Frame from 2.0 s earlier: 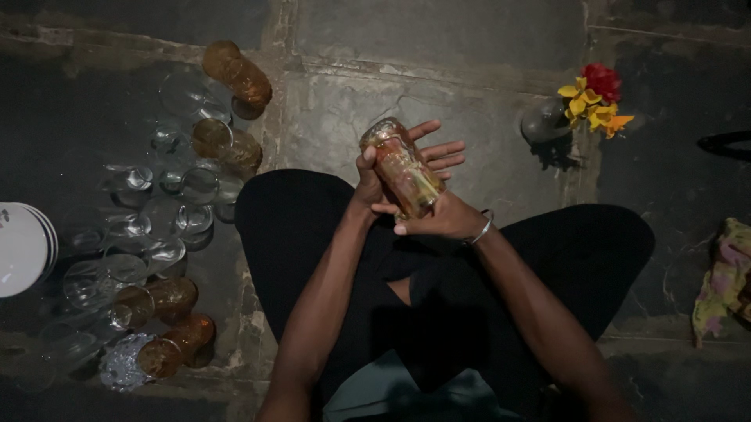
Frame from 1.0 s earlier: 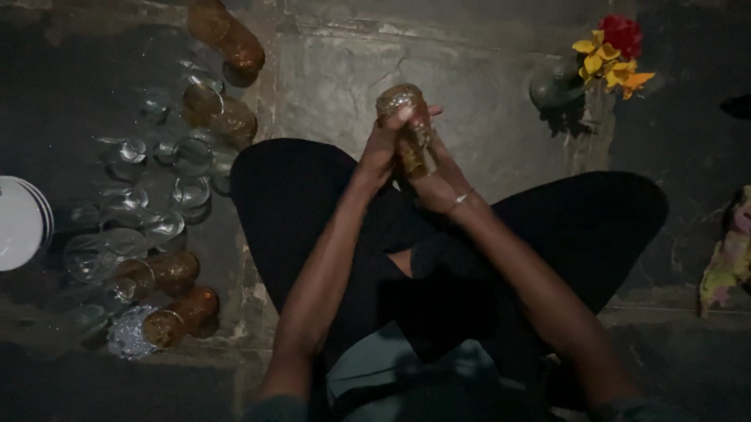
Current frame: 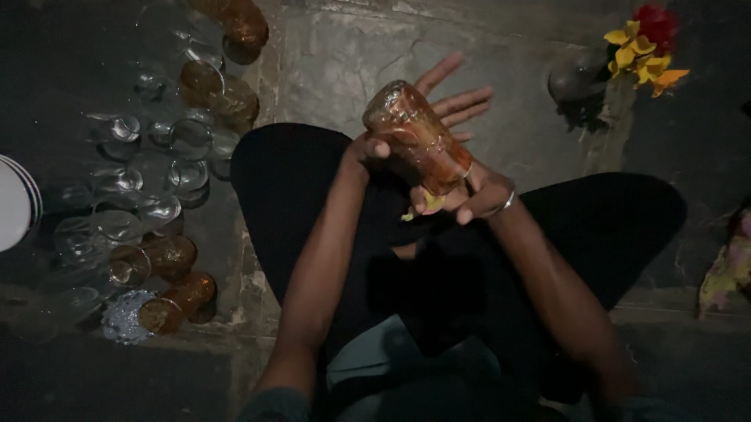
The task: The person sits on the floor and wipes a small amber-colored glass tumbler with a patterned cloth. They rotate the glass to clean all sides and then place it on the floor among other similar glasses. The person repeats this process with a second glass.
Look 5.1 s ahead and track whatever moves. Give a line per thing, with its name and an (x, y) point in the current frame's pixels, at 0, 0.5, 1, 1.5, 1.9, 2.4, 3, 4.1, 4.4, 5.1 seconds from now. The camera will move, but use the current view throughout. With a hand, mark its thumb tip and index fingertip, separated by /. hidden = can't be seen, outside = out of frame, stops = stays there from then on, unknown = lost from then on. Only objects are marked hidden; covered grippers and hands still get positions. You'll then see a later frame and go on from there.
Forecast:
amber glass tumbler: (417, 136) (412, 135) (418, 116) (430, 96) (434, 102) (418, 75) (384, 57) (400, 86) (424, 73) (415, 91)
pink and yellow floral cloth: (431, 176) (428, 157) (431, 142) (434, 120) (455, 139) (462, 108) (492, 81) (452, 104) (480, 91) (471, 113)
left hand: (384, 155)/(454, 58) (384, 145)/(452, 76) (413, 113)/(449, 88) (401, 88)/(425, 88) (416, 112)/(409, 44) (406, 90)/(383, 40) (372, 68)/(340, 44) (370, 65)/(372, 59) (368, 63)/(381, 64) (363, 69)/(384, 55)
right hand: (461, 218)/(412, 143) (412, 216)/(396, 146) (423, 175)/(408, 134) (408, 174)/(416, 115) (464, 183)/(430, 112) (459, 146)/(441, 82) (489, 105)/(475, 75) (421, 137)/(426, 116) (452, 99)/(449, 99) (488, 110)/(444, 86)

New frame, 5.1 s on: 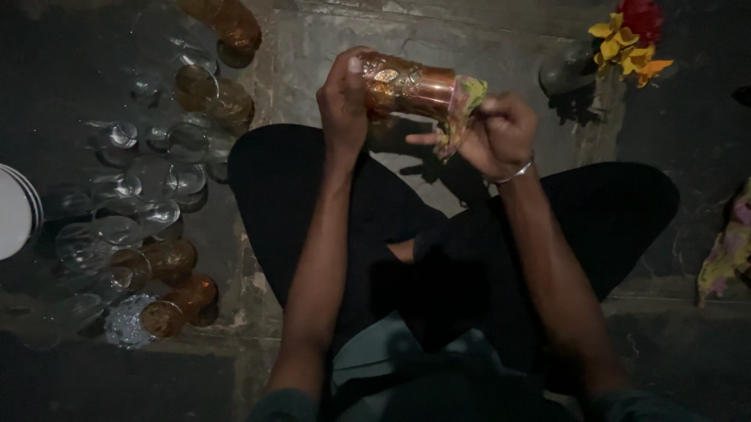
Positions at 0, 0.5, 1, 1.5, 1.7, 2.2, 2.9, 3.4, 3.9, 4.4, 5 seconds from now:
amber glass tumbler: (406, 88) (403, 86) (424, 88) (429, 84) (435, 81) (427, 83) (431, 81) (439, 79) (436, 75) (431, 86) (426, 88)
pink and yellow floral cloth: (461, 108) (462, 108) (475, 88) (478, 84) (479, 84) (471, 82) (480, 77) (489, 75) (487, 75) (482, 79) (472, 74)
left hand: (354, 67)/(374, 53) (345, 67)/(368, 45) (390, 78)/(391, 52) (400, 79)/(400, 62) (409, 109)/(399, 53) (392, 75)/(395, 76) (383, 71)/(399, 73) (405, 99)/(395, 46) (405, 99)/(393, 46) (390, 77)/(402, 71) (409, 125)/(401, 67)
right hand: (478, 105)/(434, 82) (441, 133)/(434, 130) (451, 90)/(450, 112) (445, 95)/(443, 90) (449, 91)/(449, 99) (439, 97)/(439, 97) (448, 88)/(446, 93) (457, 83)/(454, 84) (451, 86)/(450, 88) (447, 90)/(445, 91) (439, 90)/(450, 106)

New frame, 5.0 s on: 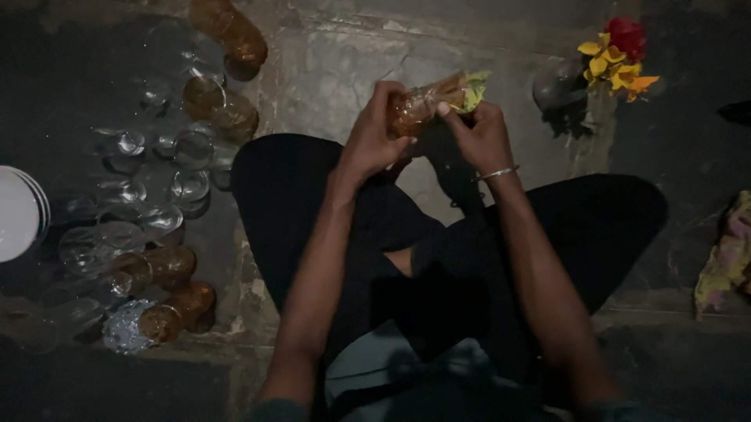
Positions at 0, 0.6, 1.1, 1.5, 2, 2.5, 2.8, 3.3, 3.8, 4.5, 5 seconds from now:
amber glass tumbler: (428, 103) (371, 73) (351, 74) (270, 132) (204, 263) (190, 238) (189, 227) (181, 225) (195, 244) stops
pink and yellow floral cloth: (472, 91) (500, 85) (480, 89) (473, 88) (429, 115) (228, 219) (219, 224) (293, 184) (455, 132) (459, 120) (447, 157)
left hand: (412, 138)/(405, 84) (400, 105)/(360, 67) (387, 98)/(360, 76) (325, 150)/(276, 120) (244, 250)/(207, 252) (224, 229)/(192, 234) (221, 223)/(184, 230) (225, 217)/(180, 230) (248, 277)/(218, 267) (264, 53)/(307, 23) unknown
right hand: (440, 106)/(451, 121) (525, 69)/(511, 97) (499, 72)/(491, 99) (498, 66)/(490, 94) (435, 96)/(441, 118) (222, 234)/(212, 223) (214, 237)/(207, 228) (330, 166)/(318, 163) (460, 121)/(453, 115) (465, 127)/(458, 108) (453, 141)/(447, 138)

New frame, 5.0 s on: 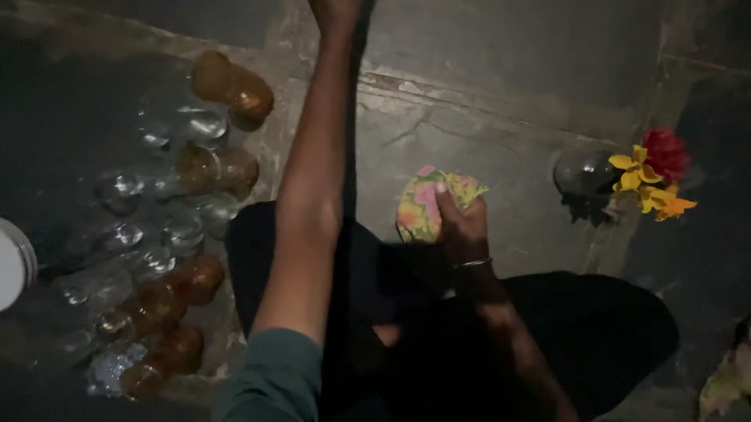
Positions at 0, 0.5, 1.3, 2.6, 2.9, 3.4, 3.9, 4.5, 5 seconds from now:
pink and yellow floral cloth: (432, 202) (473, 179) (396, 175) (383, 174) (443, 120) (451, 126) (436, 164) (471, 151) (463, 146)
clear drinking glass: hidden (408, 43) (368, 132) (364, 127) (400, 163) (407, 168) (407, 142) (418, 173) (418, 169)
right hand: (439, 186)/(434, 182) (498, 174)/(491, 164) (362, 246)/(377, 190) (359, 229)/(377, 172) (415, 168)/(434, 116) (450, 165)/(447, 120) (385, 222)/(411, 172) (452, 190)/(471, 146) (452, 189)/(467, 140)

